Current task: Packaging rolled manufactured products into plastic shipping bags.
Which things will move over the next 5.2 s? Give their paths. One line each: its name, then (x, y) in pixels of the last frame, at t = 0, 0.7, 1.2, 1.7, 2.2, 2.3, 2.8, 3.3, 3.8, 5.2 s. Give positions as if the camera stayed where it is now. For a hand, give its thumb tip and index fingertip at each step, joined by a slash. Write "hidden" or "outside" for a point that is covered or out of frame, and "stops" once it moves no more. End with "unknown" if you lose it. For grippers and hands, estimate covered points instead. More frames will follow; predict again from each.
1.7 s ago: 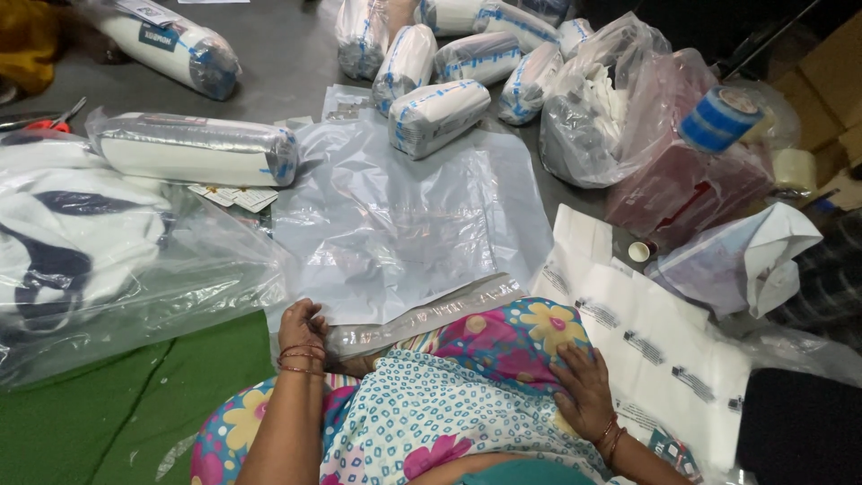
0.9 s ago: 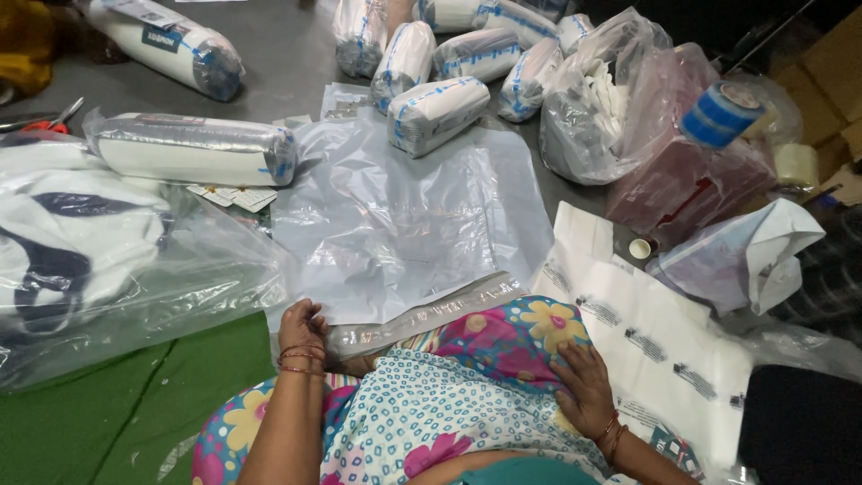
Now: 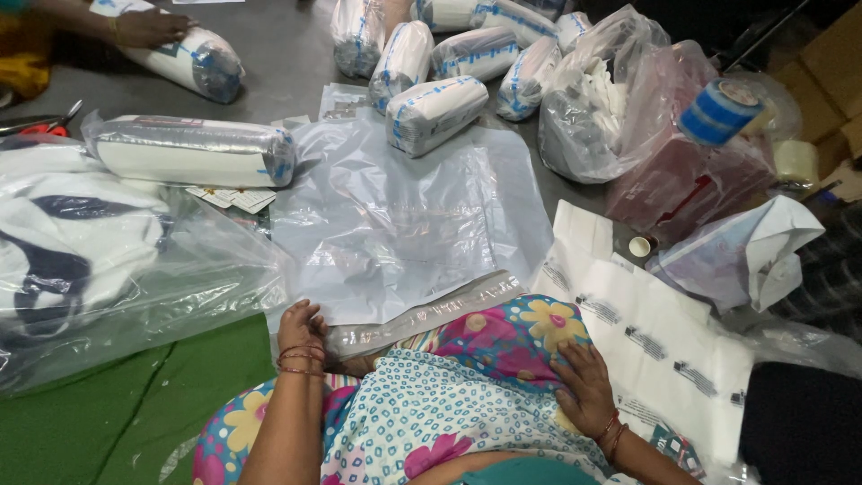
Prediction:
stack of grey plastic shipping bags: (401, 229) (401, 229) (401, 229) (401, 229) (401, 229) (398, 223) (421, 208) (437, 225) (431, 207) (407, 236)
left hand: (309, 305)/(304, 301) (315, 312)/(308, 298) (305, 311)/(312, 315) (317, 316)/(311, 307) (311, 304)/(311, 295) (319, 295)/(320, 285) (327, 286)/(325, 284) (317, 297)/(293, 295) (294, 290)/(282, 306) (310, 331)/(293, 334)
right hand: (558, 388)/(553, 360) (560, 395)/(555, 365) (563, 402)/(556, 372) (564, 404)/(559, 375) (548, 391)/(544, 362) (537, 376)/(537, 352) (519, 285)/(518, 263) (482, 310)/(481, 296) (472, 313)/(466, 294) (457, 304)/(454, 288)

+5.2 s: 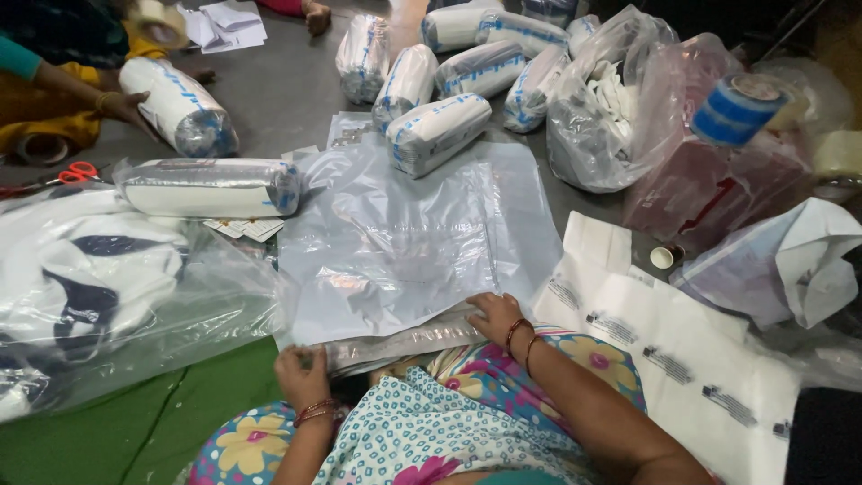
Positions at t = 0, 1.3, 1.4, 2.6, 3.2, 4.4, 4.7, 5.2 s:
right hand: (470, 318)/(468, 301) (467, 321)/(467, 306) (467, 321)/(467, 306) (467, 335)/(464, 319) (463, 324)/(458, 310) (465, 315)/(460, 303) stops

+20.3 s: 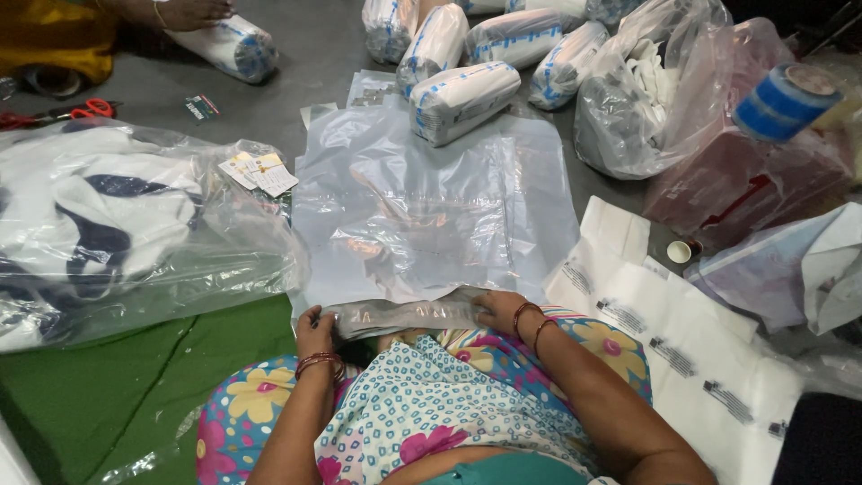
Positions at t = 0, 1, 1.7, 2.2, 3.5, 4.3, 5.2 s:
right hand: (478, 319)/(475, 304) (478, 319)/(474, 304) (479, 319)/(473, 303) (477, 321)/(473, 304) (489, 301)/(491, 275) stops

